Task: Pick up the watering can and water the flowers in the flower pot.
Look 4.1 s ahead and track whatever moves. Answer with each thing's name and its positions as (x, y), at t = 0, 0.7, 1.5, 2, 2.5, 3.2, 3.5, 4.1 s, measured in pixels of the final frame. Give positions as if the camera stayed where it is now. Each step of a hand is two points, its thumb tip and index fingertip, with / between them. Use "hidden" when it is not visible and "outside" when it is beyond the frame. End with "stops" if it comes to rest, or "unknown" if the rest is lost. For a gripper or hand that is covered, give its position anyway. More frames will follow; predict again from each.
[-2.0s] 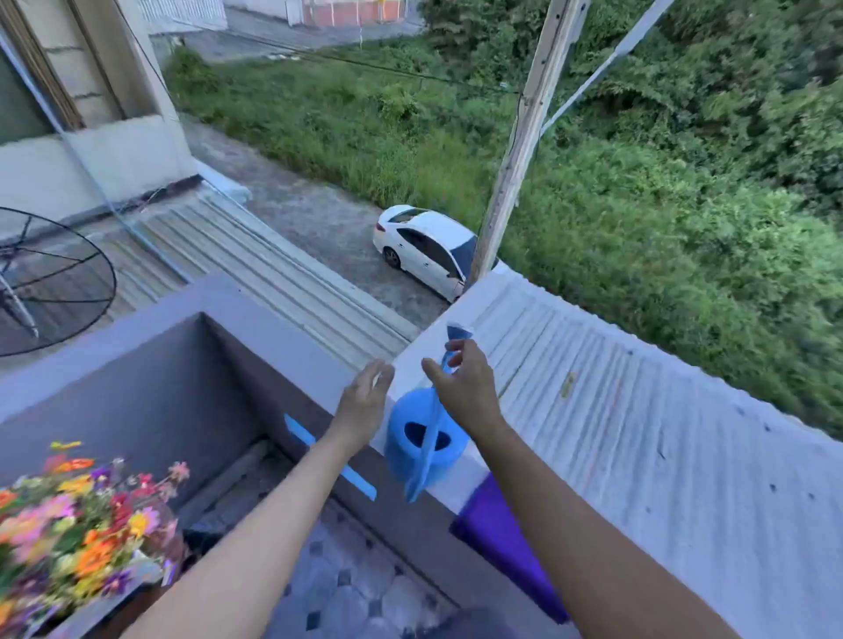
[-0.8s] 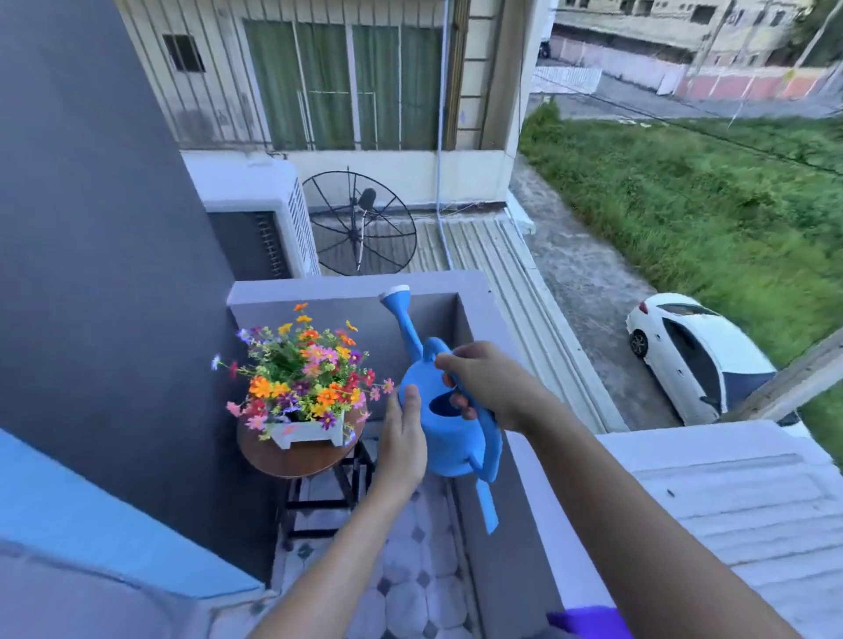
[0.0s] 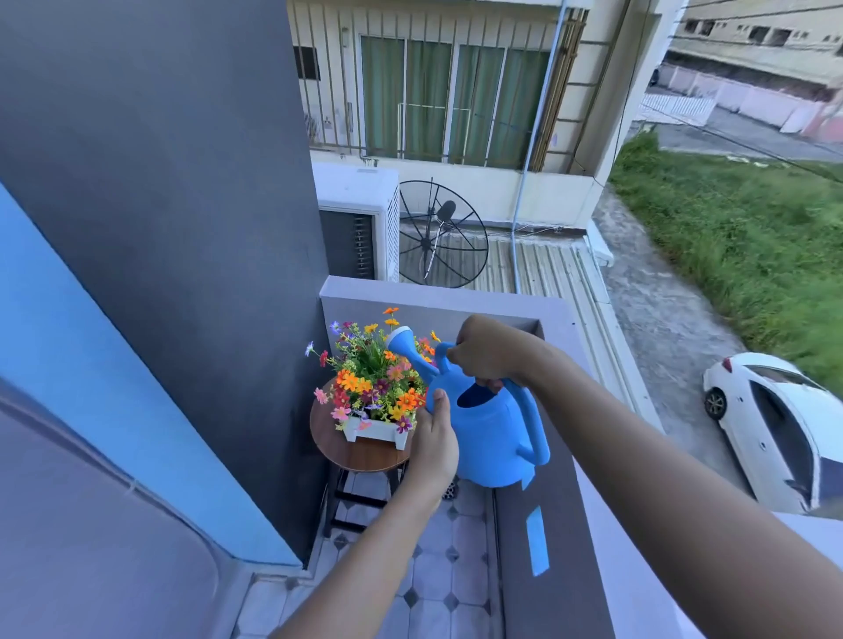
blue watering can: (482, 424) (495, 433) (519, 425) (463, 394) (455, 375) (504, 421) (492, 446) (432, 466)
left hand: (439, 389)/(436, 398) (456, 387)/(467, 408) (468, 389)/(482, 414) (417, 356)/(434, 382) (411, 329)/(430, 358) (451, 361)/(470, 387) (431, 393)/(452, 415) (381, 412)/(395, 431)
right hand: (470, 351)/(472, 366) (469, 356)/(480, 371) (474, 357)/(489, 360) (419, 328)/(430, 327) (424, 302)/(432, 314) (476, 340)/(481, 353) (445, 361)/(460, 383) (404, 386)/(409, 397)

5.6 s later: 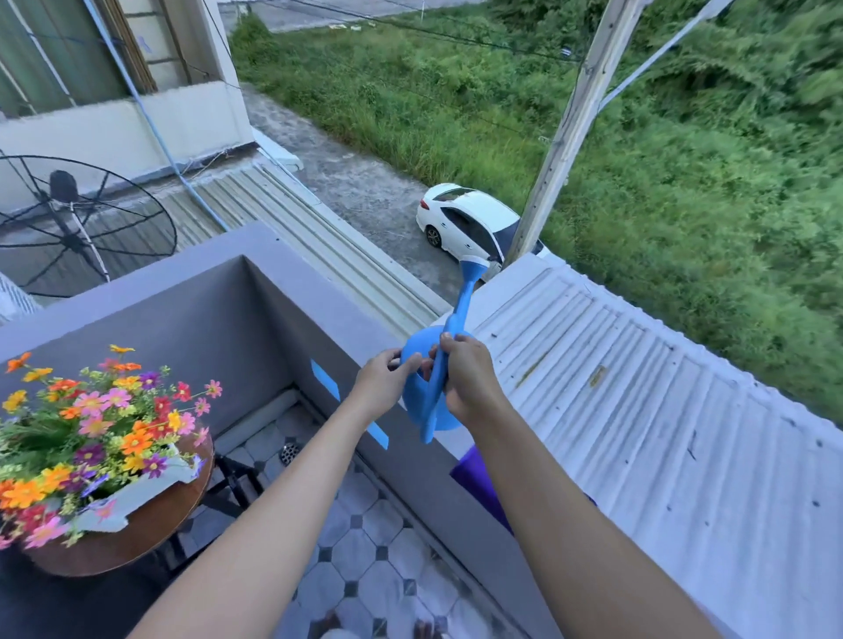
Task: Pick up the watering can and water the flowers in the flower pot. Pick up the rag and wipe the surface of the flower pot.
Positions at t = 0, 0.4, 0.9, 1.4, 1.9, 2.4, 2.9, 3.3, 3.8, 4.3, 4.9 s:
blue watering can: (428, 378) (447, 391) (440, 390) stops
white pot of colorful flowers: (100, 455) (100, 455) (100, 455) (100, 455) (100, 455) (100, 455) (100, 455) (100, 455) (105, 459) (90, 472) (65, 479)
purple rag: (479, 482) (479, 482) (479, 482) (479, 482) (479, 482) (496, 487) (347, 520) (260, 515) (283, 493) (262, 471) (198, 403)
left hand: (422, 352)/(418, 357) (440, 357)/(437, 359) (431, 355)/(423, 353) (540, 383)/(534, 374) (518, 476)/(486, 451) (498, 476)/(494, 462) (295, 482)/(294, 478) (158, 499)/(171, 503) (185, 477)/(190, 462) (178, 469)/(181, 458) (86, 515)/(91, 517)
right hand: (444, 339)/(435, 347) (465, 354)/(452, 358) (463, 360)/(452, 364) (546, 451)/(540, 445) (564, 523)/(568, 504) (501, 506)/(512, 472) (333, 507)/(329, 506) (244, 491)/(242, 498) (268, 463)/(271, 478) (249, 442)/(252, 449) (175, 408)/(182, 407)

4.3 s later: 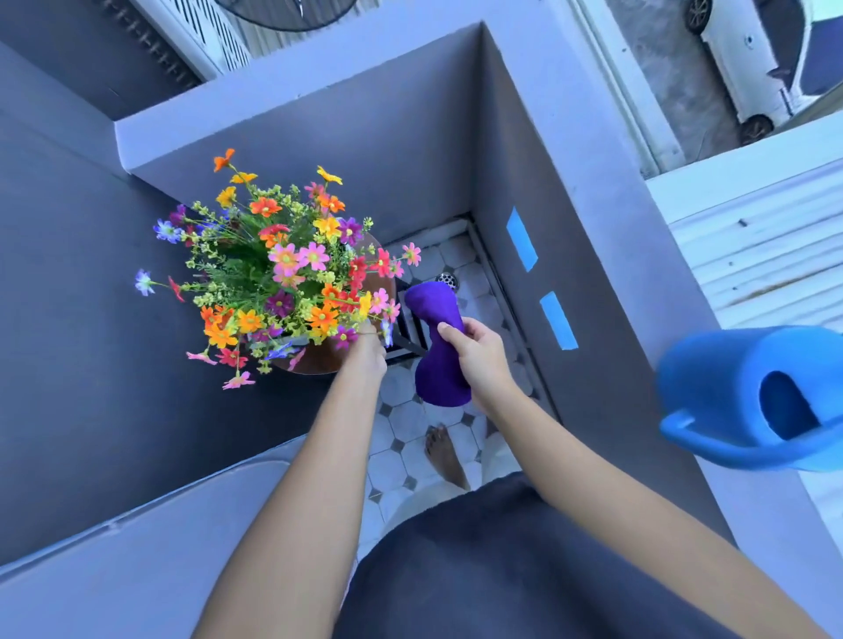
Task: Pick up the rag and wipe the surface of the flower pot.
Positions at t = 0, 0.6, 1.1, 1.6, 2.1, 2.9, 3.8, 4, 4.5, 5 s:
white pot of colorful flowers: (287, 279) (269, 286) (205, 248) (185, 229) (213, 231) (236, 238) (242, 239) (238, 234) (218, 215) (209, 219)
purple rag: (439, 345) (395, 244) (318, 270) (325, 257) (385, 218) (375, 219) (392, 207) (379, 192) (335, 245) (356, 281)
left hand: (365, 328)/(371, 325) (286, 370)/(291, 384) (226, 356)/(231, 375) (214, 358)/(222, 376) (220, 355)/(220, 389) (244, 361)/(248, 393) (251, 365)/(255, 402) (252, 353)/(256, 390) (234, 346)/(243, 372) (224, 354)/(233, 387)
right hand: (440, 329)/(440, 335) (374, 275)/(380, 270) (282, 365)/(289, 363) (273, 341)/(276, 338) (351, 267)/(354, 258) (316, 274)/(318, 262) (344, 247)/(357, 236) (321, 254)/(327, 242) (287, 360)/(284, 353) (310, 362)/(314, 353)

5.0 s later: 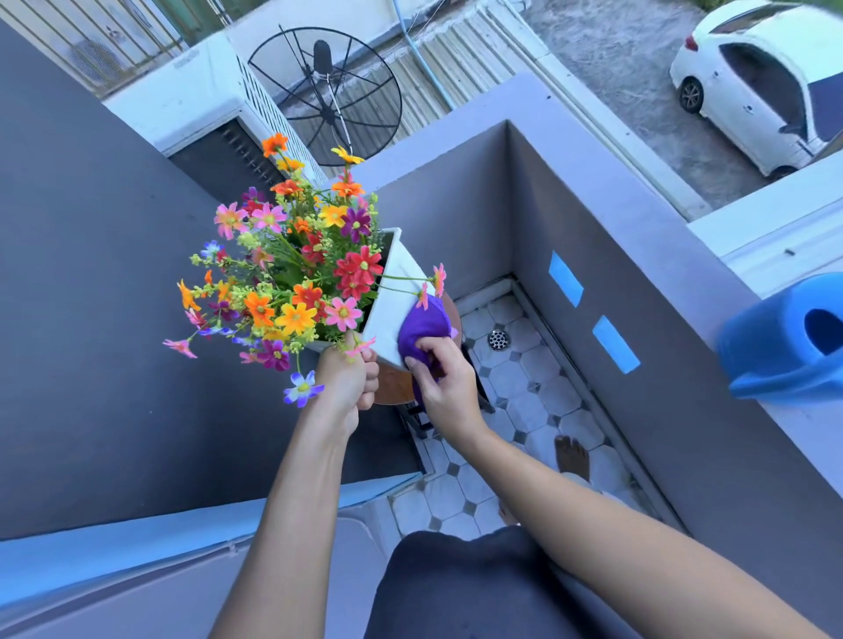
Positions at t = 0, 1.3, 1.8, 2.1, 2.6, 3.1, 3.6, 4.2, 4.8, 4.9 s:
white pot of colorful flowers: (319, 277) (365, 280) (343, 286) (337, 284) (310, 268) (315, 278) (314, 282) (303, 252) (327, 218) (341, 216)
purple rag: (424, 327) (465, 353) (435, 377) (423, 371) (406, 329) (435, 286) (429, 345) (425, 278) (474, 217) (478, 174)
left hand: (355, 343)/(369, 358) (324, 323)/(342, 350) (392, 322)/(399, 355) (377, 341)/(387, 356) (349, 346)/(361, 348) (353, 359)/(357, 362) (344, 360)/(341, 359) (345, 329)/(350, 348) (371, 298)/(377, 317) (376, 304)/(382, 322)
right hand: (412, 357)/(414, 349) (433, 299)/(446, 295) (408, 316)/(425, 314) (400, 320)/(418, 316) (401, 321)/(403, 299) (419, 281)/(420, 267) (421, 380)/(420, 370) (418, 265)/(418, 249) (470, 222)/(466, 204) (469, 206)/(459, 184)

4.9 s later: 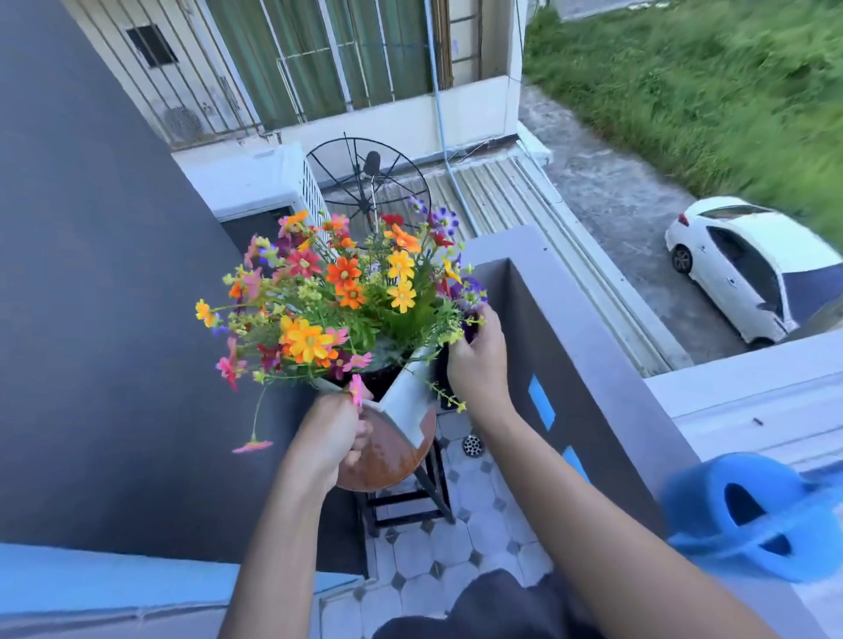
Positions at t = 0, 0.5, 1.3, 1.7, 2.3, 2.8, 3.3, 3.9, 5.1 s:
white pot of colorful flowers: (352, 316) (343, 313) (389, 334) (392, 345) (404, 321) (411, 314) (404, 319) (357, 324) (371, 306)
purple rag: (468, 306) (427, 362) (501, 381) (509, 394) (491, 402) (476, 408) (458, 421) (422, 408) (435, 392)
left hand: (362, 392)/(362, 410) (355, 380)/(355, 396) (366, 407)/(352, 418) (351, 401)/(339, 411) (344, 400)/(335, 414) (428, 376)/(439, 414) (426, 388)/(426, 410) (377, 398)/(382, 413) (384, 385)/(383, 402)
right hand: (456, 328)/(452, 310) (407, 415)/(406, 403) (459, 318)/(457, 315) (460, 348)/(460, 344) (468, 335)/(484, 336) (457, 336)/(469, 342) (445, 352)/(463, 366) (417, 401)/(420, 373) (430, 380)/(437, 359)

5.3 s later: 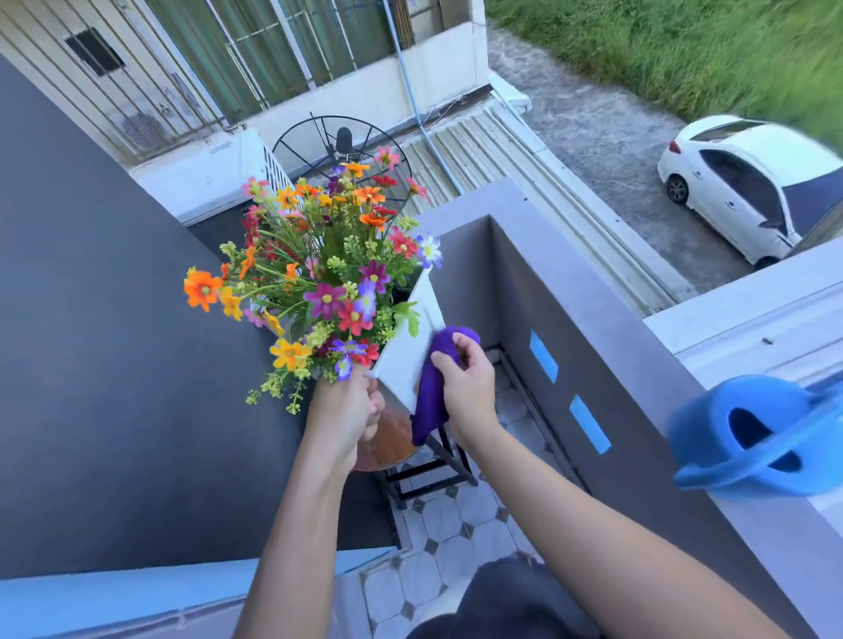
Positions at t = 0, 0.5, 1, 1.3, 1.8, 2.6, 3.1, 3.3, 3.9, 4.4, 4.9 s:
white pot of colorful flowers: (336, 287) (352, 289) (340, 279) (351, 281) (364, 290) (387, 308) (370, 306) (355, 310) (342, 308) (339, 300) (281, 286)
purple rag: (435, 382) (444, 319) (426, 357) (435, 349) (466, 315) (493, 374) (466, 401) (460, 404) (448, 399) (440, 335) (401, 352)
left hand: (363, 377)/(359, 389) (381, 373)/(384, 390) (368, 357)/(367, 366) (377, 361)/(381, 376) (379, 374)/(374, 385) (327, 359)/(332, 394) (423, 357)/(435, 399) (400, 371)/(424, 400) (387, 375)/(389, 392) (383, 363)/(385, 384) (333, 350)/(324, 362)
right hand: (438, 354)/(444, 338) (446, 290)/(446, 277) (421, 393)/(414, 378) (424, 348)/(420, 327) (467, 266)/(467, 261) (459, 318)/(474, 317) (435, 331)/(456, 338) (417, 335)/(433, 332) (434, 368)/(427, 351) (426, 287)/(421, 275) (396, 328)/(390, 316)

